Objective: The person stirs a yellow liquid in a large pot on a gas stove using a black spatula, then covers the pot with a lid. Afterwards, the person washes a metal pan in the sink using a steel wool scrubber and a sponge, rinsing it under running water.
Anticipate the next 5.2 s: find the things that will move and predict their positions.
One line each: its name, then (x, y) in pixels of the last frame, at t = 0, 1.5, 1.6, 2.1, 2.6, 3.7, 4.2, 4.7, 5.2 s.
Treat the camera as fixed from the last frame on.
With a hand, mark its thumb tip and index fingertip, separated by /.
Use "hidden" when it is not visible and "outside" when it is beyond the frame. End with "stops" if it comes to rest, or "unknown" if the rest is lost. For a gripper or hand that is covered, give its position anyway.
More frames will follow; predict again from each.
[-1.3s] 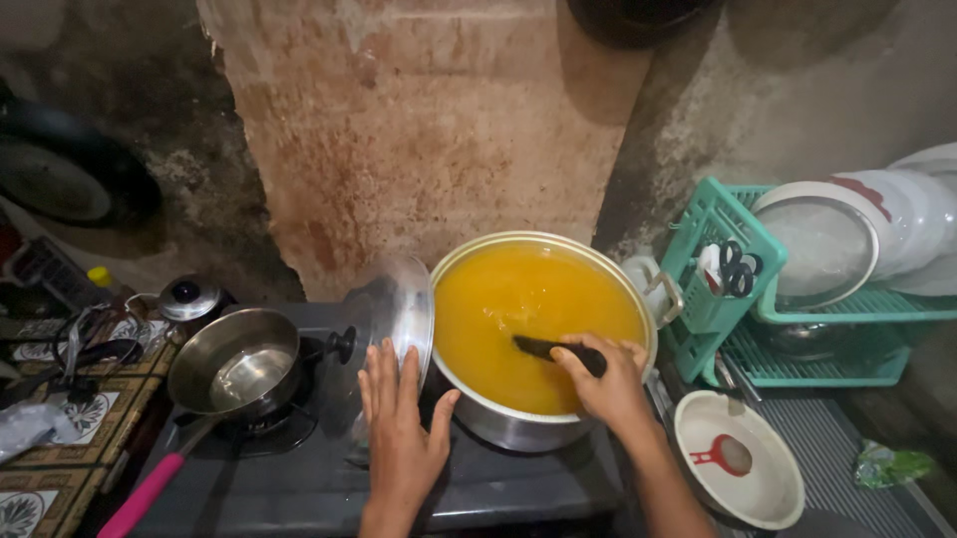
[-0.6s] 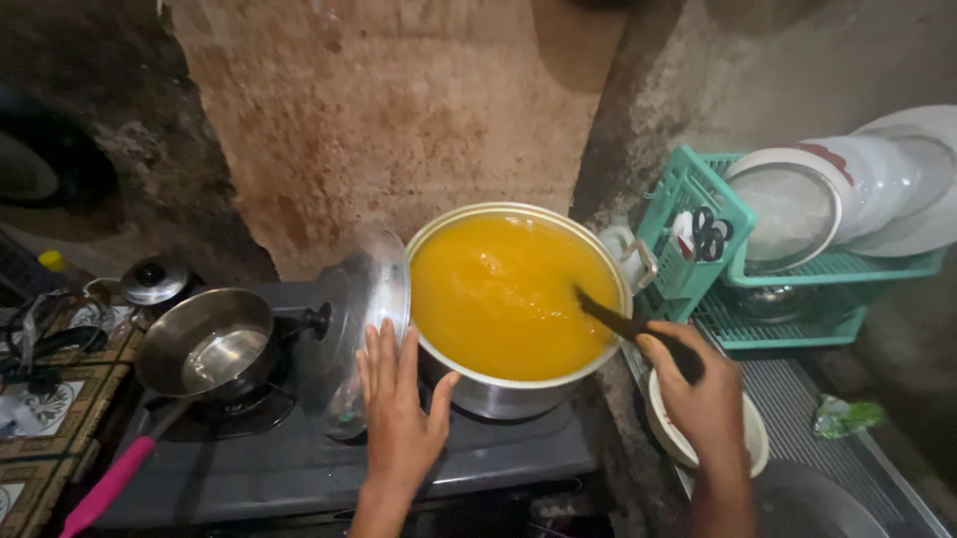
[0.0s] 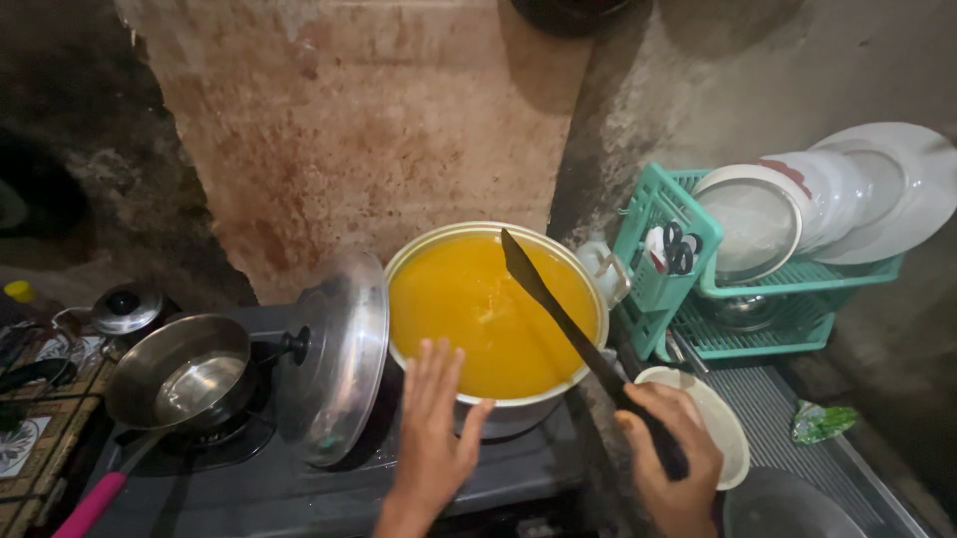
black spatula: (583, 344) (501, 353) (502, 352) (497, 348) (483, 329) (479, 317) (359, 306) (234, 325) (228, 330)
large metal pot lid with black knob: (335, 359) (335, 359) (335, 359) (335, 359) (335, 359) (335, 359) (335, 359) (351, 347) (364, 353)
left hand: (487, 400)/(458, 350) (512, 407)/(499, 365) (512, 408)/(498, 365) (507, 407)/(497, 366) (483, 400)/(482, 377) (443, 432)/(432, 374) (350, 406)/(348, 357) (250, 392)/(234, 359) (239, 393)/(226, 360)
right hand: (622, 416)/(635, 389) (503, 446)/(520, 411) (502, 447)/(519, 412) (503, 449)/(510, 415) (498, 476)/(480, 437) (486, 389)/(468, 372) (380, 361)/(355, 356) (279, 375)/(284, 354) (300, 366)/(308, 360)

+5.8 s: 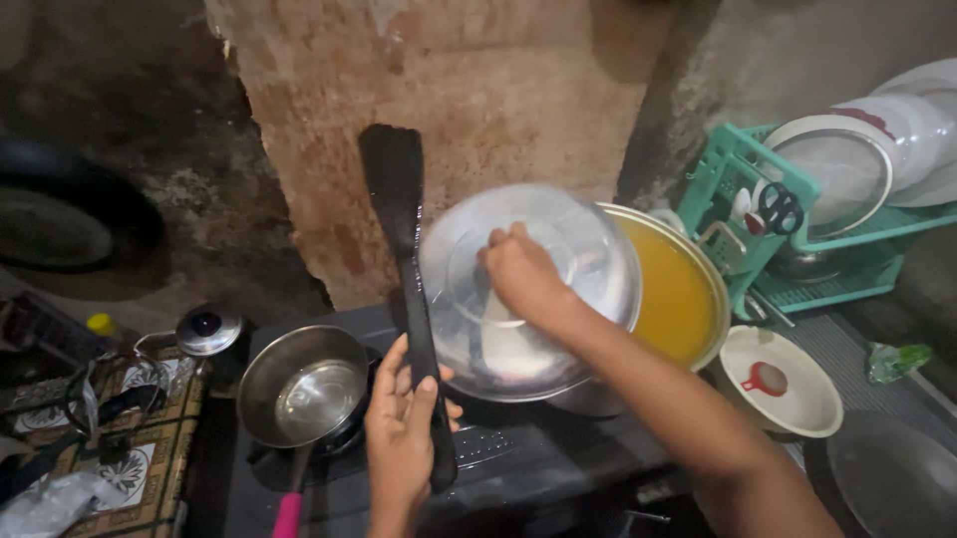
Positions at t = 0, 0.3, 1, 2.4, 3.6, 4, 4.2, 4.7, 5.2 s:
black spatula: (416, 299) (464, 293) (486, 307) (594, 326) (609, 307) (609, 307) (609, 307) hidden hidden
large metal pot lid with black knob: (529, 293) (580, 274) (602, 285) (552, 291) stops
left hand: (432, 381)/(412, 337) (472, 371)/(455, 326) (494, 374)/(476, 332) (586, 395)/(569, 363) (563, 471)/(565, 467) outside outside outside outside
right hand: (504, 269)/(492, 264) (574, 239)/(568, 236) (602, 252)/(591, 247) (598, 456)/(598, 398) (638, 426)/(634, 409) (705, 533)/(708, 522) outside outside outside

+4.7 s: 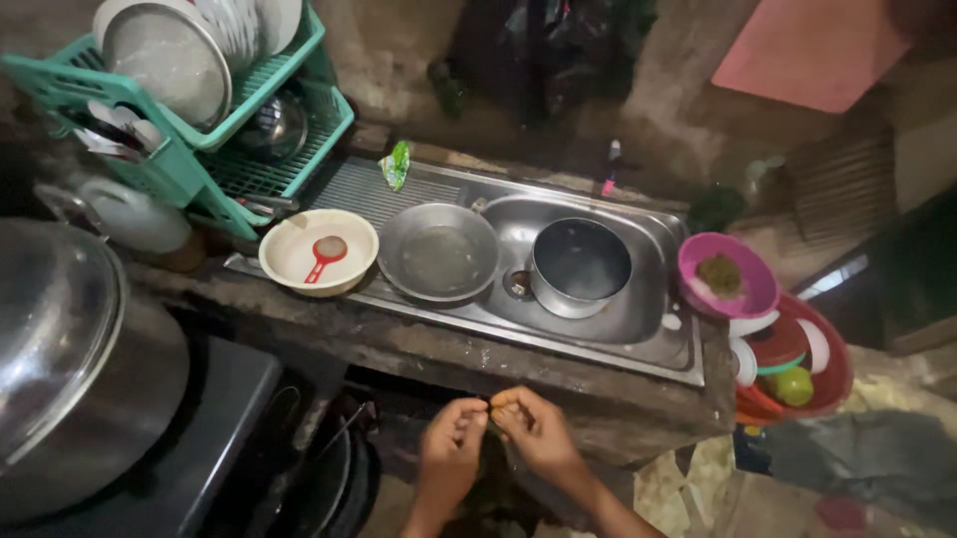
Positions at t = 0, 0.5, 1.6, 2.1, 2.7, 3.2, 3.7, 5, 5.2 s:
gray metal pan: (438, 253) (438, 253) (481, 243) (473, 247) (495, 247) (484, 231) (473, 184) (483, 225) (482, 244)
steel wool scrubber: hidden hidden hidden hidden hidden hidden hidden (474, 240) (479, 268)
left hand: (484, 415)/(485, 406) (539, 401)/(539, 386) (456, 305)/(429, 298) (454, 299)/(440, 288) (471, 284)/(451, 262) (464, 272)/(447, 258) (457, 225)/(444, 214) (463, 277)/(451, 263) (459, 295)/(446, 279)
right hand: (497, 413)/(493, 405) (540, 413)/(540, 385) (520, 279)/(530, 263) (520, 264)/(521, 260) (517, 291)/(518, 292) (523, 258)/(527, 256) (496, 147)/(507, 140) (489, 233)/(494, 241) (490, 255)/(496, 265)

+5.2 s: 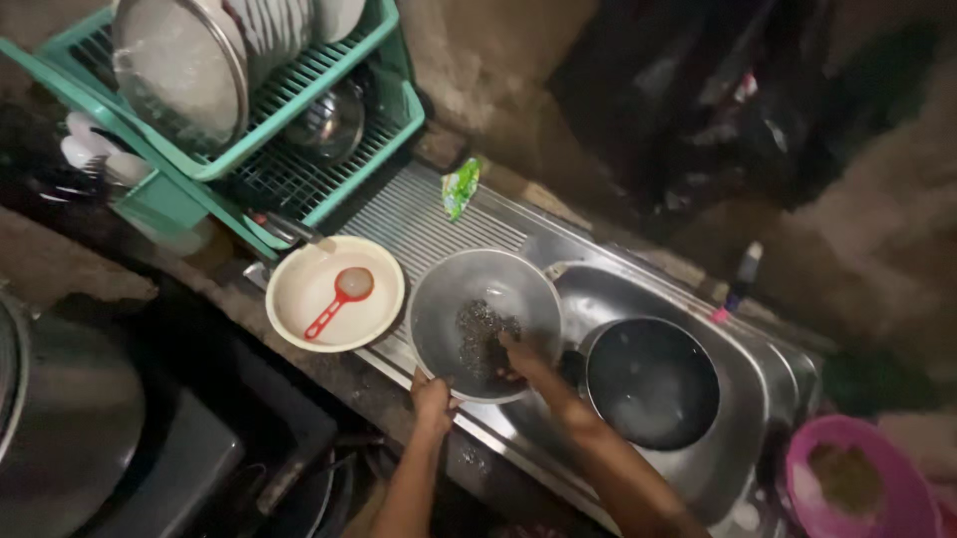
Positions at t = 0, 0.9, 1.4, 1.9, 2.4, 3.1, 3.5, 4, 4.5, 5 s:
gray metal pan: (484, 324) (480, 333) (480, 334) (480, 349) (490, 359) (500, 355) (491, 358) (492, 353) (498, 355) (486, 355)
steel wool scrubber: (484, 336) (487, 338) (476, 330) (446, 356) (436, 360) (467, 306) (439, 339) (455, 298) (473, 294) (433, 366)
left hand: (449, 380)/(438, 352) (442, 378)/(408, 368) (443, 382)/(433, 364) (429, 383)/(403, 360) (430, 383)/(411, 349) (444, 385)/(419, 358) (425, 369)/(419, 345) (431, 371)/(417, 337) (436, 372)/(420, 342) (422, 374)/(418, 339)
right hand: (498, 329)/(507, 336) (635, 363)/(622, 357) (465, 358)/(481, 321) (439, 370)/(432, 348) (430, 367)/(425, 351) (454, 315)/(455, 298) (438, 341)/(435, 326) (448, 300)/(451, 286) (463, 300)/(466, 284) (429, 365)/(421, 350)

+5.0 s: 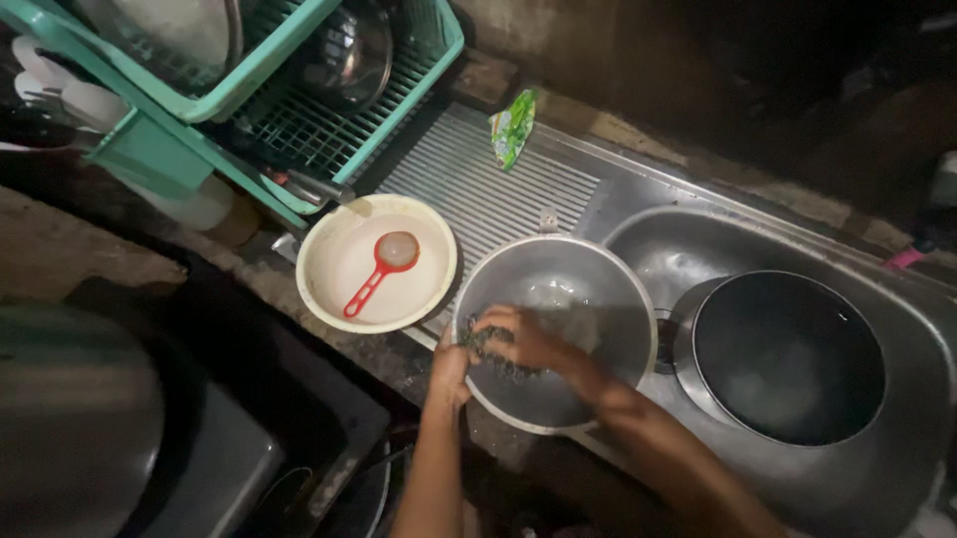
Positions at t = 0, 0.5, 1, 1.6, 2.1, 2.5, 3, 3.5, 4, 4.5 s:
steel wool scrubber: (490, 347) (502, 277) (538, 254) (483, 325) (484, 329) (519, 295) (511, 321) (513, 341) (505, 345) (511, 291)
left hand: (479, 356)/(473, 316) (487, 361)/(477, 325) (505, 374)/(478, 333) (492, 360)/(475, 314) (487, 363)/(470, 318) (459, 388)/(467, 361) (484, 364)/(474, 323) (485, 365)/(470, 328) stops
right hand: (486, 347)/(476, 329) (495, 280)/(493, 263) (536, 253)/(545, 231) (487, 323)/(480, 306) (490, 325)/(484, 307) (513, 290)/(510, 271) (502, 322)/(492, 308) (505, 348)/(496, 336) (498, 338)/(487, 329) (508, 292)/(499, 273)

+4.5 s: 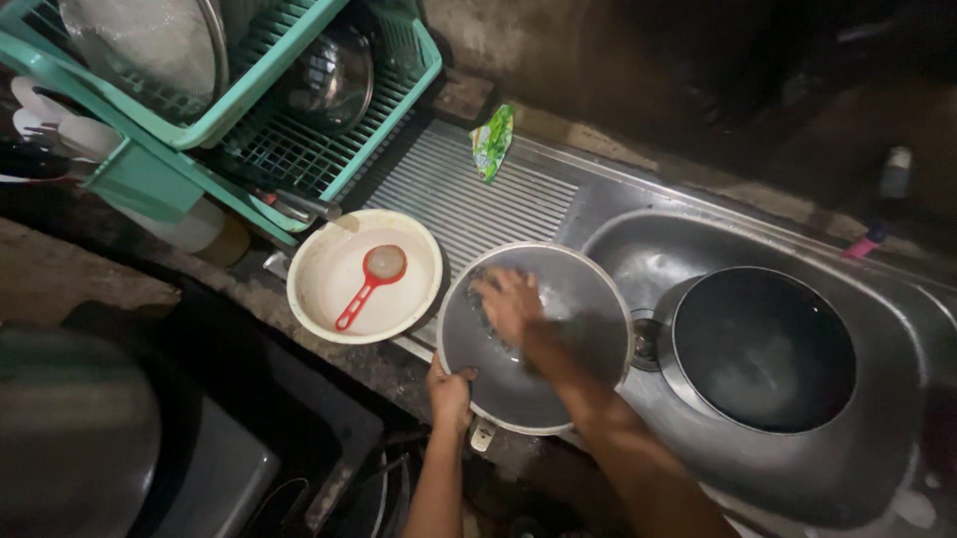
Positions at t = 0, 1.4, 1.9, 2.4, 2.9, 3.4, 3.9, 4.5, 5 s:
gray metal pan: (535, 338) (519, 383) (547, 365) (575, 358) (588, 362) (637, 334) (672, 366) (663, 364) (765, 400)
steel wool scrubber: (493, 296) (506, 228) stops
left hand: (474, 373)/(458, 340) (450, 407)/(435, 357) (505, 382)/(487, 341) (516, 379)/(494, 330) (522, 388)/(501, 348) (551, 358)/(534, 318) (566, 358)/(554, 354) (584, 338)/(587, 357) (680, 371)/(676, 388)
right hand: (490, 297)/(480, 279) (566, 254)/(568, 251) (573, 377)/(605, 344) (701, 383)/(716, 360) (766, 320)/(760, 330) (685, 439)/(647, 418) (778, 333)/(769, 303) outside outside

